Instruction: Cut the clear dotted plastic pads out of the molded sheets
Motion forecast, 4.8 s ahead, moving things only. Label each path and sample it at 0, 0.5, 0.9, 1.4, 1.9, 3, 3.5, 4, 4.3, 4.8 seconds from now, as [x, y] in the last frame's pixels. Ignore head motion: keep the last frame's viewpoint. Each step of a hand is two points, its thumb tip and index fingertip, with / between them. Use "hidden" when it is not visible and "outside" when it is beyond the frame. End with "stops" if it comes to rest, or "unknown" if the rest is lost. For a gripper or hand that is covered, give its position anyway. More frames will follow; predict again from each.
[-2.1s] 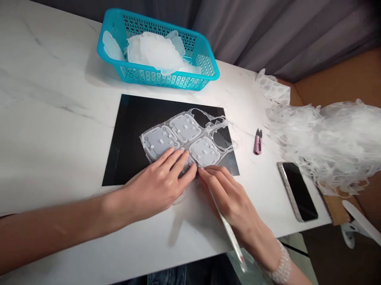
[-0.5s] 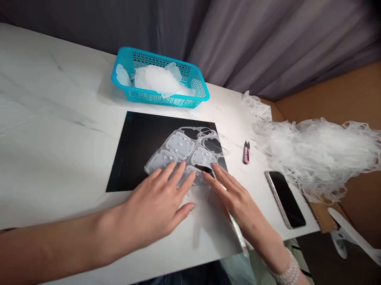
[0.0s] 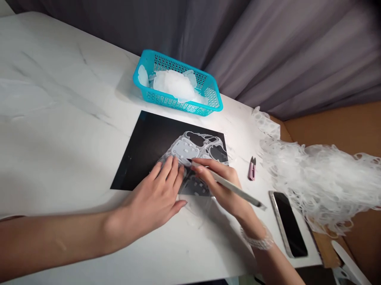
white craft knife: [229, 186] [209, 187] [217, 211] [199, 199] [280, 166] [223, 147] [252, 148] [241, 184] [314, 146] [350, 158]
clear molded plastic sheet: [196, 161] [192, 158] [192, 158] [192, 158] [195, 170] stops
clear dotted plastic pad: [185, 150] [180, 148] [180, 148] [180, 145] [228, 149] [176, 136] [181, 146] [176, 148] [180, 153] hidden
left hand: [185, 197]/[182, 166] [185, 200]/[180, 167] [184, 200]/[180, 165] [184, 200]/[177, 169] [190, 189]/[181, 165] [181, 130]/[170, 146] [180, 122]/[193, 135] [170, 113]/[189, 134] [171, 114]/[197, 136] unknown
right hand: [203, 167]/[193, 162] [184, 169]/[175, 161] [189, 176]/[179, 171] [180, 171]/[169, 159] [258, 146]/[255, 136] [211, 136]/[220, 142] [204, 141]/[229, 144] [194, 152]/[222, 164] [327, 114]/[289, 141] [338, 109]/[296, 120]

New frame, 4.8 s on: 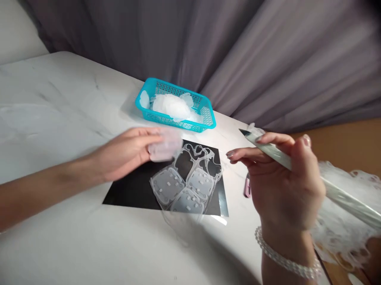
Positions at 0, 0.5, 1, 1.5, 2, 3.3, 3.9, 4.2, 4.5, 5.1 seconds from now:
white craft knife: [310, 177] [243, 218] [219, 217] [248, 210] [212, 211] [320, 217] outside [265, 251] [238, 214] [268, 197]
clear molded plastic sheet: [186, 184] [186, 184] [195, 185] [200, 183] [195, 175] [200, 174] stops
clear dotted plastic pad: [201, 183] [201, 183] [208, 181] [210, 177] [205, 172] [261, 177] [217, 192] [206, 189] [207, 183] [202, 171]
clear dotted plastic pad: [188, 203] [188, 203] [201, 205] [214, 201] hidden [221, 191] stops
clear dotted plastic pad: [168, 185] [168, 185] [180, 198] [192, 204] hidden [198, 200] stops
right hand: [297, 134]/[264, 142] [221, 191]/[234, 206] [227, 208]/[216, 209] [240, 175]/[231, 170] [200, 186]/[194, 181] [277, 183]/[272, 176] [289, 264]/[224, 197] unknown

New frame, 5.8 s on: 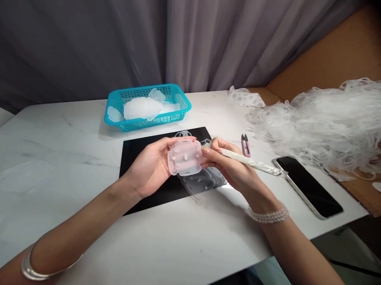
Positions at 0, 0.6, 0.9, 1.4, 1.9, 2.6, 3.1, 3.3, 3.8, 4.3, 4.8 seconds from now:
white craft knife: [243, 159] [244, 165] [237, 186] [299, 164] [297, 159] [242, 199] [237, 207] [237, 201] [330, 163] [292, 248] [258, 210]
clear dotted plastic pad: [185, 158] [188, 152] [186, 148] [182, 143] hidden hidden hidden hidden hidden hidden hidden
clear dotted plastic pad: [216, 164] [216, 164] [216, 164] [216, 164] [216, 164] [216, 164] [216, 164] [211, 160] [261, 149] [212, 183] [205, 184]
left hand: [179, 138]/[194, 138] [177, 137]/[188, 135] [173, 132]/[197, 139] [176, 132]/[188, 131] [182, 140]/[184, 120] [208, 190]/[214, 177] [205, 191]/[215, 177] [208, 191]/[213, 175] [207, 192]/[211, 174] [217, 156]/[227, 177] [220, 184]/[226, 177]
right hand: [201, 150]/[219, 158] [203, 148]/[223, 155] [204, 156]/[222, 169] [255, 129]/[274, 143] [268, 127]/[253, 129] [215, 178]/[215, 182] [221, 183]/[214, 188] [215, 177]/[206, 171] [278, 149]/[278, 143] [278, 235]/[234, 199] [215, 178]/[237, 190]

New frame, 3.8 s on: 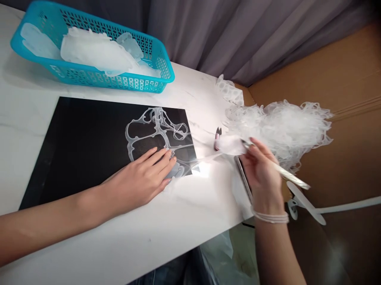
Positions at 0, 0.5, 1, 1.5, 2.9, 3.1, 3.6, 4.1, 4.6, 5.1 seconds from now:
white craft knife: [277, 167] [246, 269] [214, 206] [241, 176] [205, 208] [220, 220] [238, 205] [201, 179] [185, 145] [191, 180]
clear molded plastic sheet: [161, 142] [160, 143] [160, 143] [160, 143] [160, 143] [160, 143] [160, 143] [165, 147] [157, 135] [150, 136]
clear dotted plastic pad: [230, 145] [173, 174] [167, 171] [159, 166] [176, 145] [162, 152] outside hidden hidden hidden
clear dotted plastic pad: [176, 169] [176, 169] [176, 169] [176, 169] [176, 169] [176, 169] [176, 169] [176, 169] [152, 148] [151, 151]
left hand: [168, 180]/[177, 162] [187, 146]/[193, 169] [184, 175]/[191, 168] [166, 145]/[177, 147] [151, 130]/[173, 142] [150, 129]/[176, 142] outside [141, 142]/[156, 127] [141, 135]/[143, 113] [139, 194]/[151, 170]
right hand: [243, 148]/[246, 142] [233, 249]/[195, 204] [180, 169]/[199, 184] [222, 151]/[235, 167] [179, 170]/[198, 191] [187, 177]/[205, 205] [211, 170]/[226, 188] [184, 159]/[192, 165] [174, 131]/[175, 134] [166, 149]/[164, 136]

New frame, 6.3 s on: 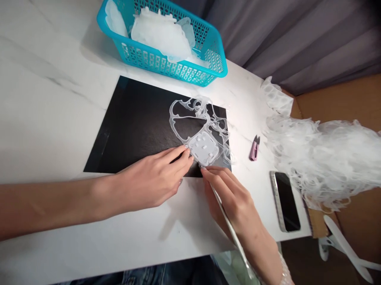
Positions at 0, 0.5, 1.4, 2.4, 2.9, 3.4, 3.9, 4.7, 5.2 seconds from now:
white craft knife: [225, 216] [224, 207] [282, 180] [342, 250] [305, 212] [299, 218] [288, 214] [244, 163] [330, 233]
clear molded plastic sheet: [201, 131] [201, 131] [206, 128] hidden [217, 145] [216, 147] [217, 147] [220, 146] [216, 145]
clear dotted plastic pad: [204, 147] [203, 143] [216, 143] hidden [200, 169] stops
left hand: [182, 177]/[192, 159] [182, 181]/[186, 167] [181, 185]/[196, 167] unknown
right hand: [207, 180]/[197, 174] [203, 170]/[193, 159] [247, 153]/[245, 140] [308, 177]/[259, 185] [301, 168]/[232, 159] [279, 172]/[227, 161] [265, 167]/[226, 159] [225, 165]/[215, 173] [284, 185]/[231, 177]

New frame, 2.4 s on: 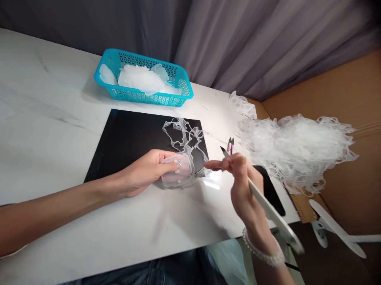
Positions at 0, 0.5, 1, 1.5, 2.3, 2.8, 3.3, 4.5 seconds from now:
white craft knife: [262, 199] [242, 181] [239, 186] [234, 186] [208, 158] [249, 188] [230, 202] [224, 140]
right hand: [236, 156]/[217, 171] [233, 152]/[197, 156] [220, 157]/[194, 158] [213, 155]/[193, 157] [194, 161]/[189, 170] [219, 163]/[196, 169] [198, 167]/[187, 175] [203, 148]/[202, 151]

